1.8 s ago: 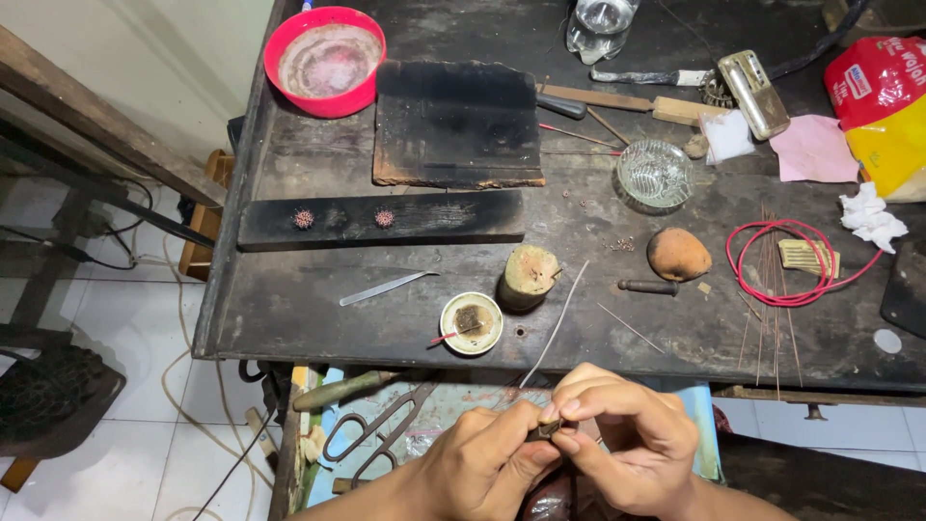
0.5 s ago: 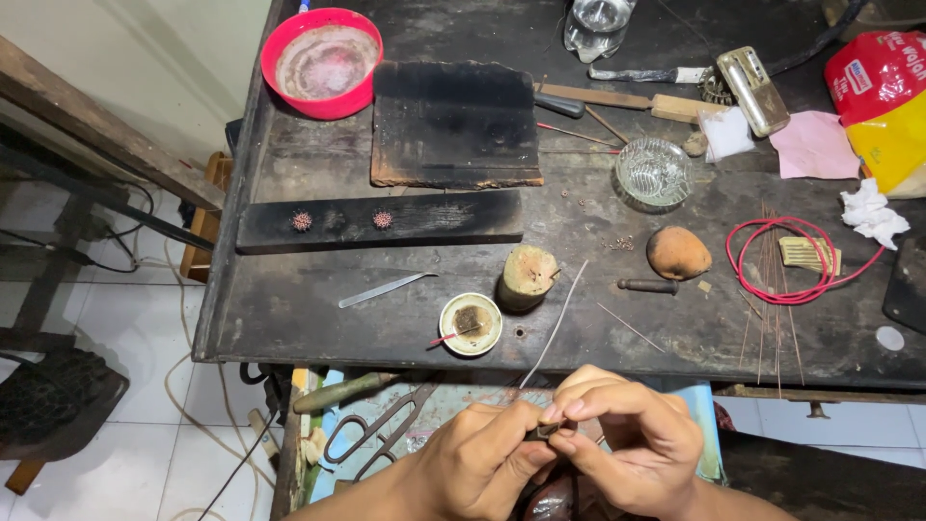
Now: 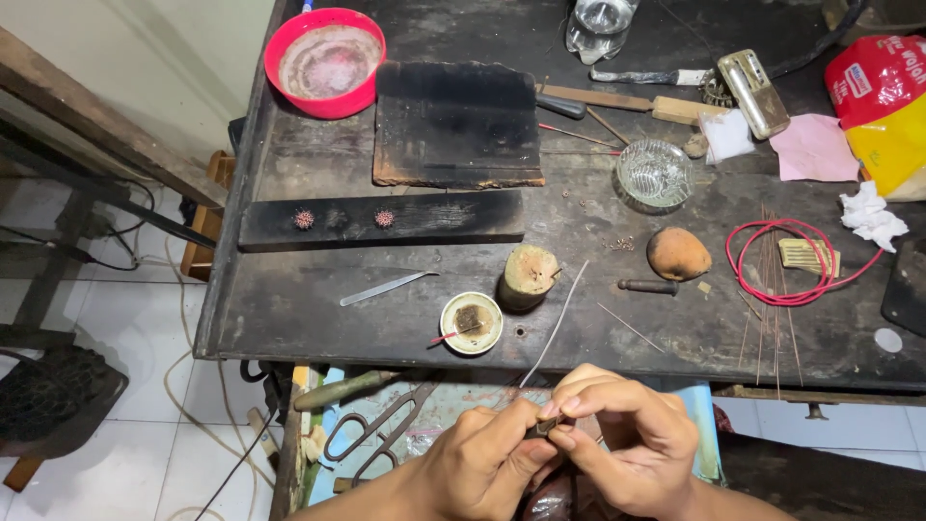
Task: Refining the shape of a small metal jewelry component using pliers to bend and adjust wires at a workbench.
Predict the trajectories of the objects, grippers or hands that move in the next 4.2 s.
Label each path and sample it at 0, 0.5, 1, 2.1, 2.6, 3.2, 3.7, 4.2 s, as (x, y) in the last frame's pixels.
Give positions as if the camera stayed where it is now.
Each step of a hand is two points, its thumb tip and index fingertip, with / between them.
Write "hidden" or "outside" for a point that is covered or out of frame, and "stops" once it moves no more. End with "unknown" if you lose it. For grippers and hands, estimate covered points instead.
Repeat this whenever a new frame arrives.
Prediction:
red-handled pliers: (538, 430) (546, 430) (498, 464) (495, 452) (511, 432) (511, 422) (542, 423) (544, 420)
small metal wire jewelry component: (561, 420) (564, 414) (554, 435) (554, 430) (570, 408) (567, 406) (563, 399) (561, 396)
left hand: (545, 449)/(536, 445) (549, 444)/(569, 433) (533, 446)/(540, 427) (536, 446)/(534, 415) (558, 465)/(550, 386) (538, 433)/(544, 382) (545, 438)/(560, 395) (547, 447)/(553, 391)
right hand: (558, 430)/(568, 411) (577, 428)/(579, 418) (556, 446)/(561, 434) (563, 435)/(571, 434) (575, 418)/(593, 413) (567, 418)/(585, 414) (574, 404)/(583, 402) (570, 399)/(581, 400)

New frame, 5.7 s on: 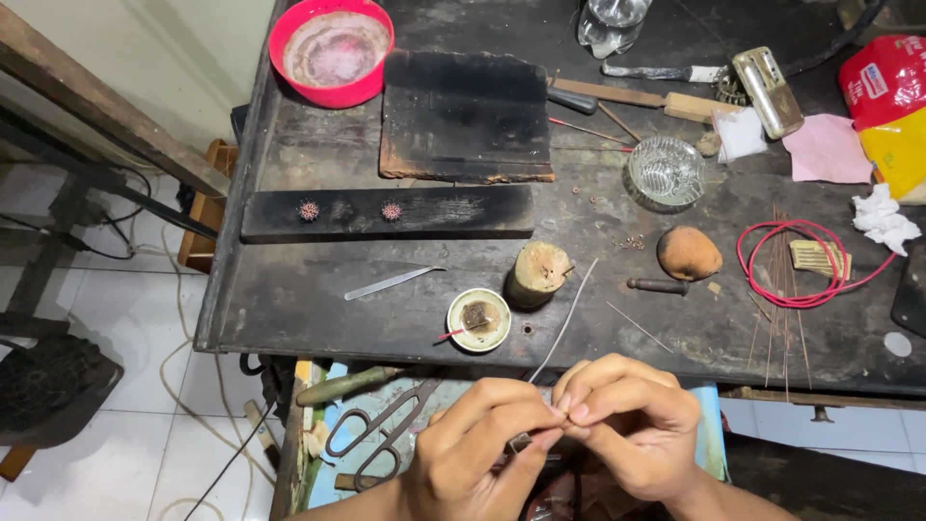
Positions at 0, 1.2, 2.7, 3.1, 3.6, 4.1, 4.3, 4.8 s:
red-handled pliers: (515, 446) (553, 412) (509, 429) (511, 449) (497, 425) (510, 410) (549, 421) (554, 427)
small metal wire jewelry component: (566, 421) (567, 401) (562, 415) (562, 431) (561, 416) (581, 386) (584, 381) (581, 411)
left hand: (553, 428)/(559, 414) (534, 438)/(549, 384) (544, 418)/(549, 396) (549, 433)/(558, 417) (548, 418)/(551, 406) (534, 415)/(551, 392) (558, 438)/(577, 414) (558, 444)/(574, 402)
right hand: (567, 425)/(577, 423) (578, 409)/(586, 407) (577, 424)/(582, 418) (568, 438)/(572, 431) (571, 425)/(579, 404) (596, 388)/(588, 382) (598, 384)/(594, 384) (588, 414)/(599, 417)

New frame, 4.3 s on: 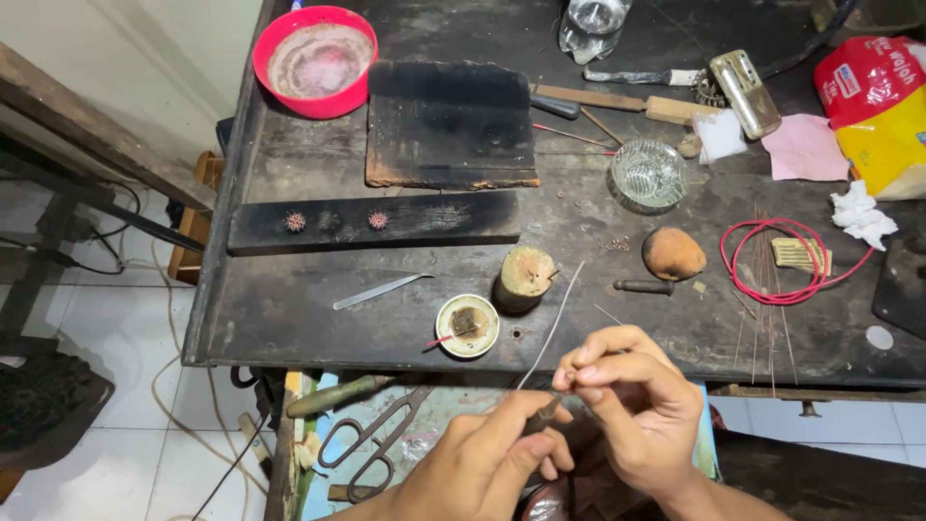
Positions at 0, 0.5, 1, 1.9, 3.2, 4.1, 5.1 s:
red-handled pliers: (538, 421) (544, 428) (544, 426) (547, 429) (510, 460) (512, 454) (513, 451)
small metal wire jewelry component: (572, 381) (569, 410) (566, 409) (560, 413) (550, 432) (555, 426) (555, 426)
left hand: (546, 438)/(566, 413) (548, 444)/(562, 402) (548, 442)/(557, 401) (539, 436)/(558, 404) (530, 441)/(541, 422) stops
right hand: (585, 383)/(581, 383) (576, 413)/(587, 416) (569, 420)/(581, 408) (569, 419)/(578, 421) (555, 435)/(563, 431) (562, 430)/(572, 425) (563, 431)/(569, 426)

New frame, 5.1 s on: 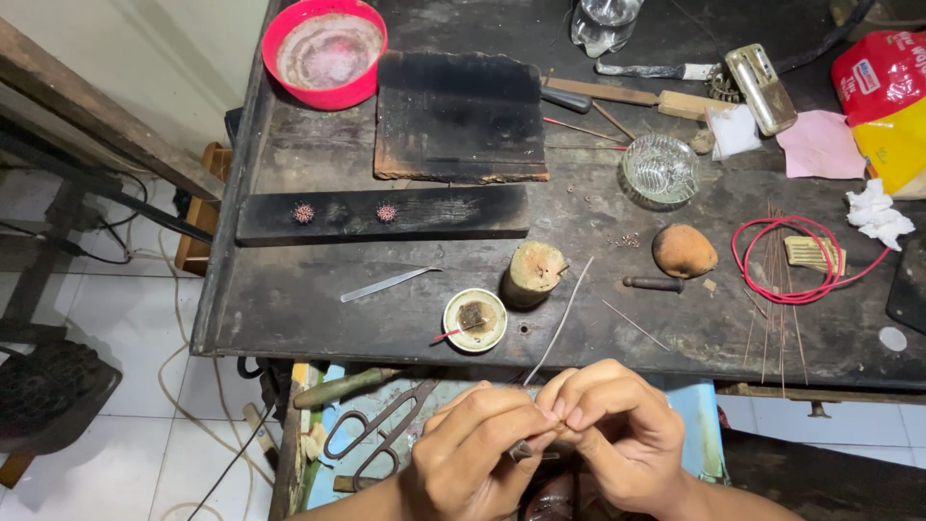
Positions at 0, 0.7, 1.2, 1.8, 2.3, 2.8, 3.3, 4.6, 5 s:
red-handled pliers: (518, 452) (519, 457) (517, 458) (520, 460) (476, 383) (488, 381) (488, 379) (473, 476) (473, 476)
small metal wire jewelry component: (561, 427) (556, 427) (559, 429) (555, 431) (556, 384) (555, 373) (553, 371) (580, 318) (576, 307)
left hand: (541, 428)/(549, 416) (547, 434)/(552, 420) (540, 444)/(547, 421) (547, 437)/(548, 419) (507, 379)/(535, 391) (497, 375)/(515, 405) (499, 370)/(520, 406) (402, 336)/(411, 325) (395, 234)/(369, 184)
right hand: (569, 432)/(575, 426) (561, 426)/(567, 426) (562, 432)/(570, 428) (562, 431)/(566, 429) (569, 394)/(558, 379) (549, 385)/(567, 365) (550, 384)/(564, 364) (587, 325)/(600, 303) (579, 319)/(587, 301)

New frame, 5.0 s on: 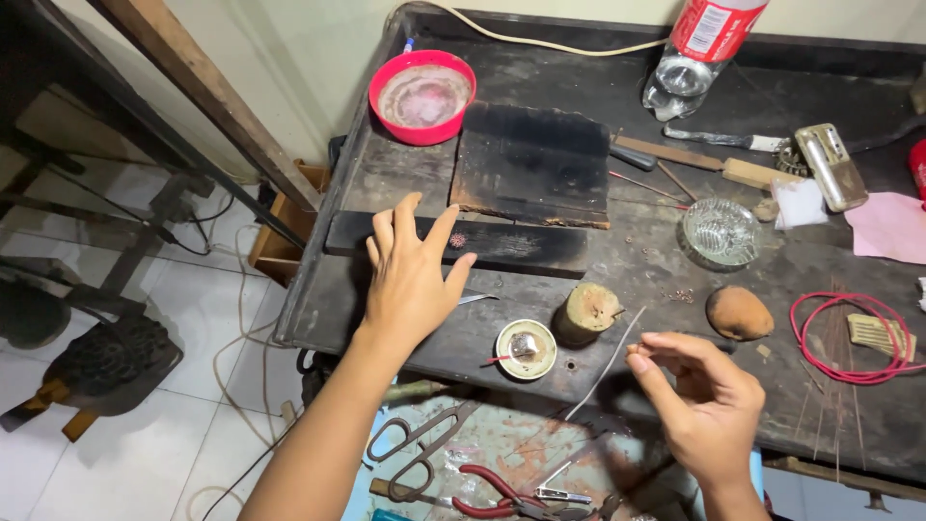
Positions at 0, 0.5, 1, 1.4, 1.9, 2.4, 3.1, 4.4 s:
small metal wire jewelry component: (635, 349) (632, 349) (634, 346) (627, 347) (631, 348) (637, 393) hidden hidden
beaded copper ornament: (385, 232) (385, 232) (385, 232) (385, 232) (388, 243) (570, 447) (674, 337) (665, 301)
dark metal scissors: (421, 441) (421, 441) (421, 441) (421, 441) (421, 441) (421, 441) (433, 434) (613, 405)
left hand: (470, 259)/(454, 212) (466, 257)/(456, 231) (350, 217)/(356, 197) (384, 241)/(381, 211) (390, 251)/(386, 233) (588, 473)/(564, 430) (426, 465)/(407, 446) (607, 465)/(612, 456)
right hand: (636, 360)/(646, 344) (630, 360)/(643, 342) (638, 358)/(648, 340) (628, 359)/(638, 341) (633, 360)/(642, 342) (635, 410)/(643, 373) (686, 353)/(685, 316) (674, 323)/(683, 294)

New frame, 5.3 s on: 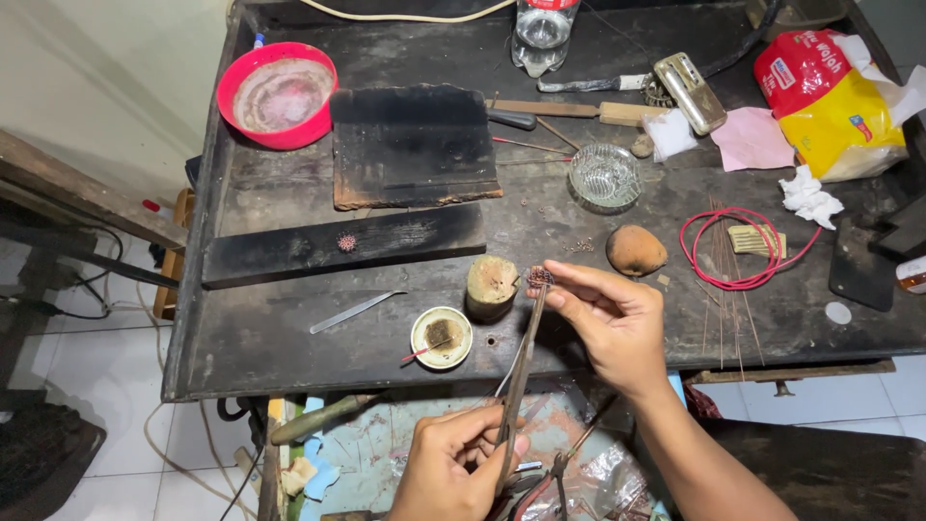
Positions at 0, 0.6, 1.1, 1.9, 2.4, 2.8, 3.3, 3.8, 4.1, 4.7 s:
left hand: (522, 438)/(530, 436) (521, 438)/(529, 435) (517, 437)/(520, 445) (515, 436)/(514, 448) (511, 449)/(521, 437) (523, 458)/(530, 444) (531, 467)/(532, 458) (529, 461)/(531, 452) stops
right hand: (550, 295)/(552, 267) (548, 298)/(550, 270) (546, 297)/(548, 271) (546, 297)/(546, 271) (552, 297)/(564, 243) (560, 295)/(561, 261) (554, 302)/(556, 279) (549, 307)/(553, 286) stops

